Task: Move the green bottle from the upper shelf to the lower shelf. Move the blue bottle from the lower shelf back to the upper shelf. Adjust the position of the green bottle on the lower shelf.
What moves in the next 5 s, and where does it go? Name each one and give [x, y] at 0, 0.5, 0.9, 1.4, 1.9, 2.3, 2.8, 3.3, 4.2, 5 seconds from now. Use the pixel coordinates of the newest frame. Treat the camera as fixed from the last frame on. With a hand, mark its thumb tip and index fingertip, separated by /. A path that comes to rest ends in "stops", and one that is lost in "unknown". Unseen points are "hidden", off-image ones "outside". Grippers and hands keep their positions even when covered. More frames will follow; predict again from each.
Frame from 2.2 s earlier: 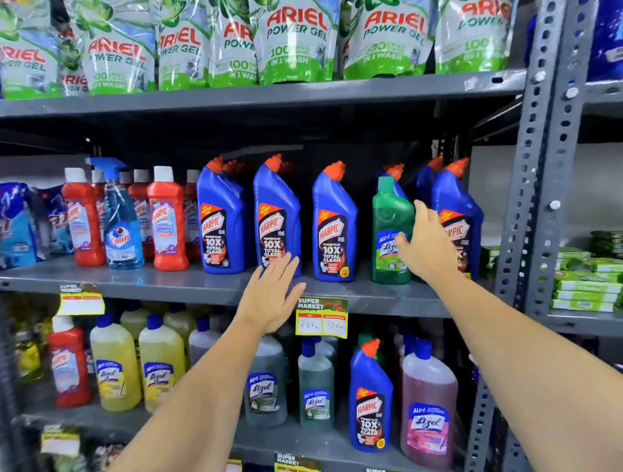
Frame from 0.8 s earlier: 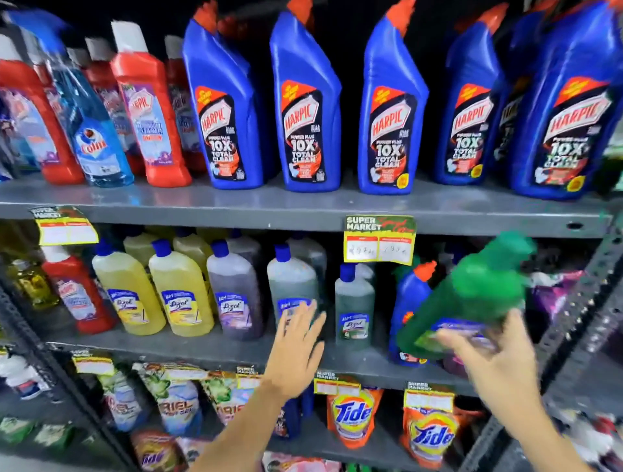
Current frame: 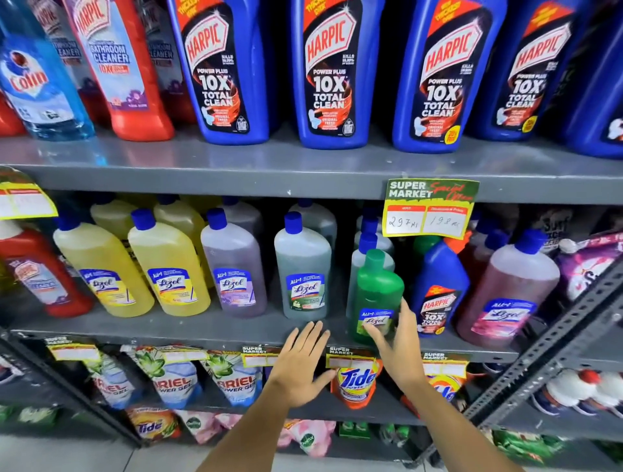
green Lizol bottle: [376, 300] [376, 303] [376, 303] [376, 303] [376, 303] [376, 303] [376, 303] [376, 303] [374, 294] [435, 297]
blue Harpic toilet cleaner bottle: [440, 287] [441, 286] [455, 303] outside [582, 34] [569, 39] [554, 43] [555, 43] [540, 96] [540, 96]
left hand: [336, 369]/[327, 331] [334, 365]/[325, 327] [334, 315]/[342, 288] [406, 187]/[384, 164] [407, 187]/[387, 164] [403, 185]/[388, 162] [404, 185]/[388, 163] [404, 190]/[389, 163] [343, 361]/[329, 337] [343, 361]/[332, 341]
right hand: [365, 323]/[389, 299] [415, 306]/[452, 297] [421, 328]/[462, 314] outside [517, 99]/[581, 101] [492, 129]/[603, 70] [491, 126]/[576, 76] [494, 122]/[595, 68] [349, 307]/[399, 280] [405, 310]/[467, 286]

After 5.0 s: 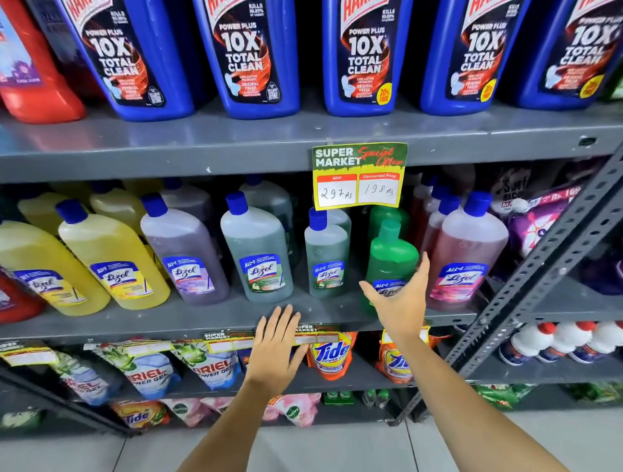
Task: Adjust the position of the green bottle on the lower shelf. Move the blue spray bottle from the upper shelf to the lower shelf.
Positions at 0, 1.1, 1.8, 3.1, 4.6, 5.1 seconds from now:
green Lizol bottle: [390, 268] [389, 257] [411, 258] hidden hidden hidden
blue Colin spray bottle: outside outside outside outside outside [13, 294]
left hand: [305, 339]/[297, 319] [304, 337]/[294, 319] [268, 279]/[265, 251] outside outside [38, 359]/[47, 325]
right hand: [362, 283]/[422, 253] [360, 292]/[402, 262] [336, 260]/[356, 210] outside outside [48, 326]/[68, 296]

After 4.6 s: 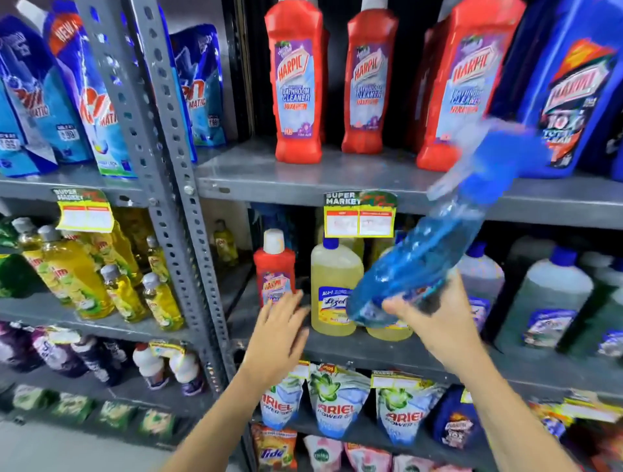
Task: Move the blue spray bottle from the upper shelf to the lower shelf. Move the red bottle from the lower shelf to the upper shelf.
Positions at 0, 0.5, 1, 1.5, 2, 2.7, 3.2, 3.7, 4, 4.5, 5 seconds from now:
blue Colin spray bottle: [433, 243] [361, 310] [357, 303] stops
red Harpic bathroom cleaner bottle: [275, 272] [275, 272] [275, 272] [275, 272] [277, 281] [297, 273] [398, 54] [376, 82] stops
left hand: [307, 328]/[307, 310] [312, 372]/[308, 340] [312, 372]/[305, 349] [300, 364]/[295, 334] [278, 366]/[267, 338] [275, 358]/[263, 317] [298, 189]/[290, 162] [301, 190]/[291, 175] [302, 191]/[291, 174] stops
right hand: [383, 304]/[410, 269] [346, 343]/[365, 317] [347, 342]/[367, 317] [355, 338]/[384, 317] [273, 299]/[297, 269] [282, 296]/[301, 270] [372, 70]/[396, 57] [359, 147]/[386, 100] [359, 155]/[378, 113] [360, 153]/[375, 121] [366, 152]/[380, 131]

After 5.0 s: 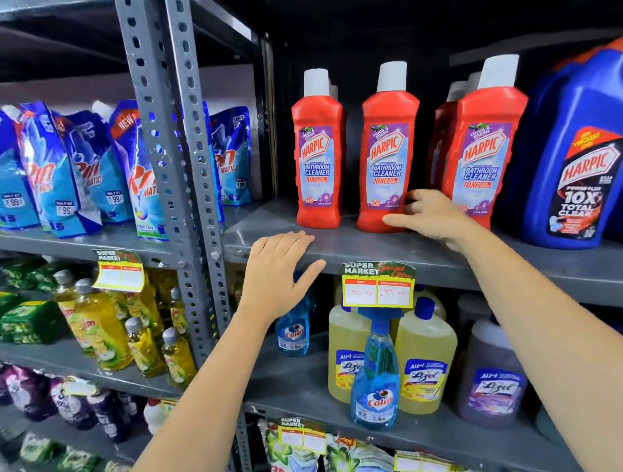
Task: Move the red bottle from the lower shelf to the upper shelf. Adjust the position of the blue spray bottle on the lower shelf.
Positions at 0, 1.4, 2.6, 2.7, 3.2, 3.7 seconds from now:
blue Colin spray bottle: [377, 372] [328, 357] [285, 332] stops
left hand: [319, 257]/[310, 237] [285, 433]/[283, 400] stops
right hand: [383, 221]/[396, 199] [318, 375]/[341, 362] [277, 349]/[296, 327] [277, 351]/[295, 326] [280, 349]/[294, 322] [280, 351]/[293, 320]

